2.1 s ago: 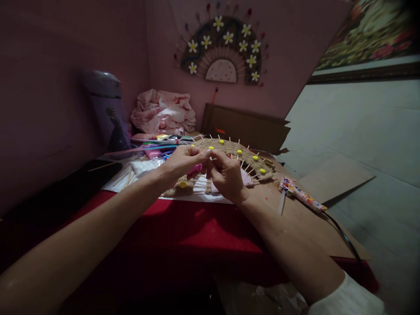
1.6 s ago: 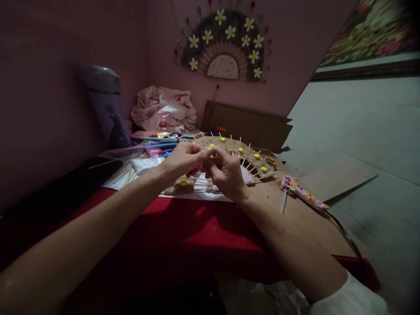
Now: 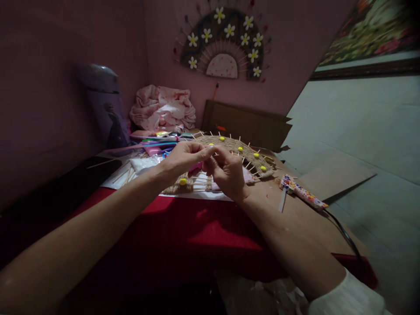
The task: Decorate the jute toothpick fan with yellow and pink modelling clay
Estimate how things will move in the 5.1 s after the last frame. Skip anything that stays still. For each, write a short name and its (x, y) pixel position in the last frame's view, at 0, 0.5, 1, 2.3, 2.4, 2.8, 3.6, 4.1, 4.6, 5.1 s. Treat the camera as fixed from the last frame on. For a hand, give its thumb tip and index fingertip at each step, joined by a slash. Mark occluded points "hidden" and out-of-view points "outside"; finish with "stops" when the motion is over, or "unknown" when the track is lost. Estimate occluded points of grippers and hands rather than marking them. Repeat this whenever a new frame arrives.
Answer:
left hand: (222, 147)/(212, 164) (217, 148)/(211, 159) (216, 143)/(214, 159) (215, 146)/(212, 157) (216, 145)/(212, 157) (216, 146)/(211, 156) (215, 149)/(211, 156) (213, 148)/(210, 155) (214, 148)/(210, 154) (215, 140)/(212, 155)
right hand: (204, 156)/(201, 154) (205, 154)/(200, 147) (207, 152)/(206, 147) stops

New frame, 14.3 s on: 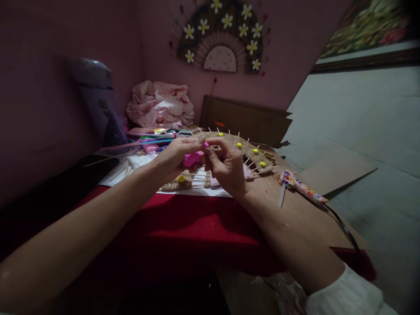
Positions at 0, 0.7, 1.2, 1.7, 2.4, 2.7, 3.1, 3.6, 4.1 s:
large lump of pink modelling clay: (192, 158) (192, 158) (191, 159) (188, 159) (187, 157) (187, 158) (188, 157) (187, 159) (179, 147)
small pink clay piece: (207, 144) (204, 146) (206, 147) (205, 147) (203, 146) (204, 148) (203, 147) (205, 148) (190, 167)
left hand: (213, 138)/(207, 154) (210, 139)/(204, 152) (211, 140)/(202, 153) (210, 144)/(201, 154) (207, 145)/(198, 153) (208, 146)/(199, 154) (208, 146)/(200, 154) (208, 146)/(198, 154) (190, 128)/(185, 139)
right hand: (201, 149)/(201, 147) (202, 148)/(201, 146) (201, 150)/(201, 147) (202, 151)/(201, 148) (202, 150)/(200, 147) (201, 151)/(200, 147) (201, 151)/(201, 149) (202, 150)/(201, 149) (190, 169)/(188, 169)

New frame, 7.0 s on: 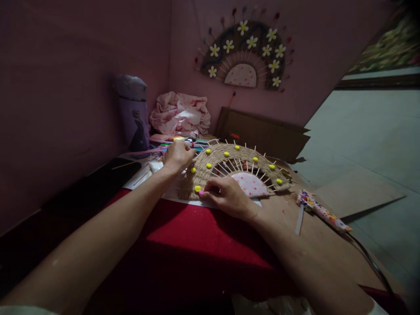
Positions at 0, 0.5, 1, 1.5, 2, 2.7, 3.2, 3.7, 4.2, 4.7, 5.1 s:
large lump of pink modelling clay: hidden hidden hidden hidden hidden (210, 167) (212, 171) (213, 170) (214, 168) (210, 167) (204, 159)
right hand: (202, 193)/(205, 196) (202, 191)/(207, 195) (201, 192)/(206, 195) (201, 189)/(207, 194) (204, 181)/(210, 189) (215, 169)/(215, 160) (217, 171)/(215, 170) (216, 169)/(218, 166) (219, 165)/(220, 168) (220, 163)/(221, 167) (234, 153)/(232, 159)

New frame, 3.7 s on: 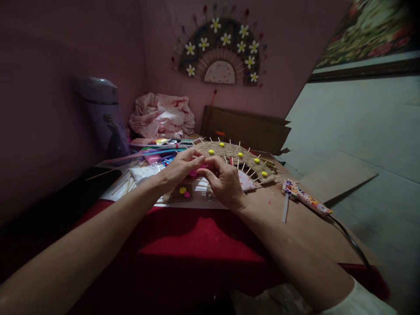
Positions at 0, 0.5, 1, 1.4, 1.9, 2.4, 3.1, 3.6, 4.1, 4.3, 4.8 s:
large lump of pink modelling clay: (196, 171) (196, 168) (192, 168) (185, 160) (190, 161) (189, 162) (188, 163) (189, 165) (193, 171) stops
small pink clay piece: hidden hidden hidden (214, 155) (209, 163) (207, 160) (211, 159) (206, 160) (201, 167) (202, 164) (203, 164)
left hand: (213, 156)/(204, 160) (212, 155)/(205, 161) (207, 162)/(204, 158) (198, 150)/(197, 153) (215, 157)/(200, 167) (216, 157)/(202, 167) (202, 149)/(195, 156) (202, 155)/(199, 156) (211, 156)/(202, 165) (210, 152)/(200, 163) (211, 156)/(201, 164)
right hand: (199, 169)/(201, 166) (201, 164)/(203, 168) (201, 163)/(204, 166) (214, 151)/(214, 157) (208, 158)/(206, 164) (205, 159)/(206, 162) (213, 154)/(217, 158) (209, 156)/(212, 160) (199, 168)/(202, 170) (202, 166)/(204, 167) (202, 167)/(204, 167)

